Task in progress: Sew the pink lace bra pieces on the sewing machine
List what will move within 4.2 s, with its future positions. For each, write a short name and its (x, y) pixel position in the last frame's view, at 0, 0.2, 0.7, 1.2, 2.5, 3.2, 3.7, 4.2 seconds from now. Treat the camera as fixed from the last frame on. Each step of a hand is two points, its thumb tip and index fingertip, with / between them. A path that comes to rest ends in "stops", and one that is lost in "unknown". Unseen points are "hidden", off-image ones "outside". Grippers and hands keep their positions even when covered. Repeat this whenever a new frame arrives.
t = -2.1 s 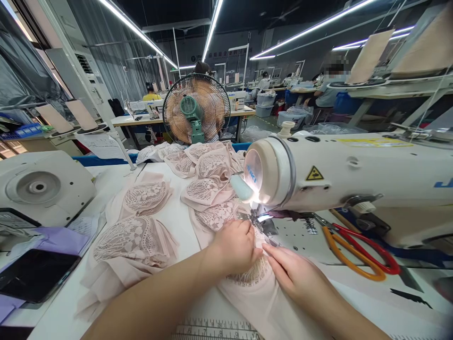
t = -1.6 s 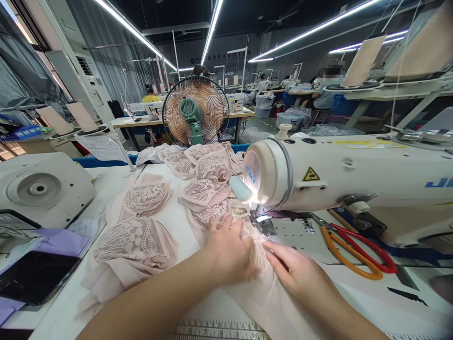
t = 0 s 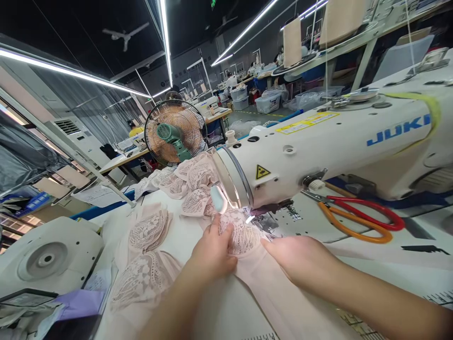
pink lace bra piece: (232, 230) (228, 230) (225, 229) (224, 223) (225, 217) (226, 220) (227, 214) (225, 217)
left hand: (233, 262)/(230, 225) (216, 228)/(213, 220) (203, 219)/(202, 220) (203, 202)/(203, 207) (216, 235)/(212, 250) (278, 277)/(253, 239) (268, 261)/(248, 227) (291, 291)/(281, 263)

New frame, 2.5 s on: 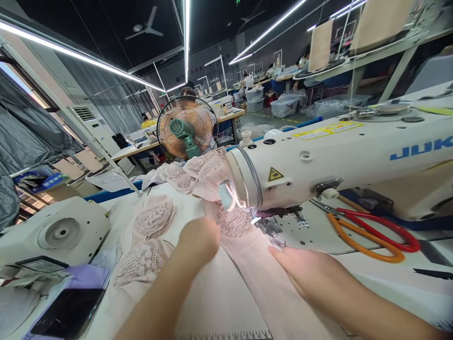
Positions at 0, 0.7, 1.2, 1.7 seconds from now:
left hand: (220, 231)/(216, 244) (278, 279)/(256, 240) (269, 263)/(251, 228) (289, 293)/(282, 266)
right hand: (291, 269)/(280, 267) (298, 277)/(293, 284) (306, 274)/(294, 283) (308, 282)/(307, 298)

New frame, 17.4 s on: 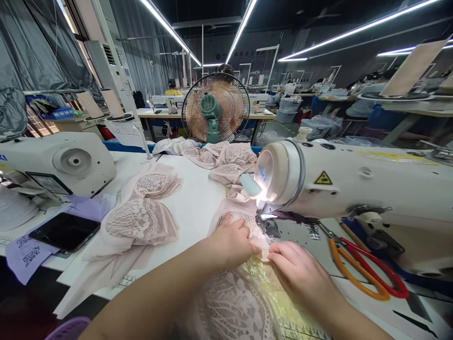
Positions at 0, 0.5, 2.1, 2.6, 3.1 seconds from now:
pink lace bra piece: (235, 263) (234, 256) (232, 234) (233, 235) (237, 240)
left hand: (247, 253)/(256, 253) (246, 249)/(259, 244) (247, 226)/(242, 225) (230, 234)/(247, 231) (238, 247)/(248, 233)
right hand: (277, 258)/(272, 266) (270, 248)/(262, 245) unknown

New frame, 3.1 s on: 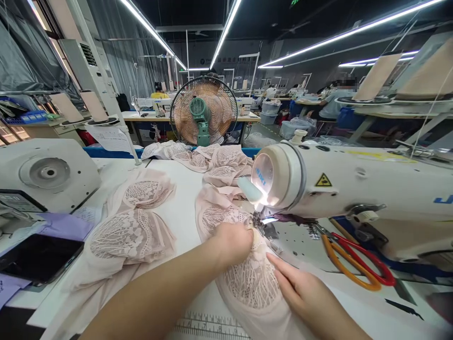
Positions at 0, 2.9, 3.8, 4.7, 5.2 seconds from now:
pink lace bra piece: (237, 246) (234, 217) (234, 212) (233, 215) (234, 215)
left hand: (239, 254)/(247, 238) (234, 231)/(233, 206) (256, 244)/(255, 250) (274, 328)/(277, 280) (272, 332)/(271, 276)
right hand: (279, 269)/(263, 255) (275, 270)/(257, 243) (284, 277)/(269, 271) unknown

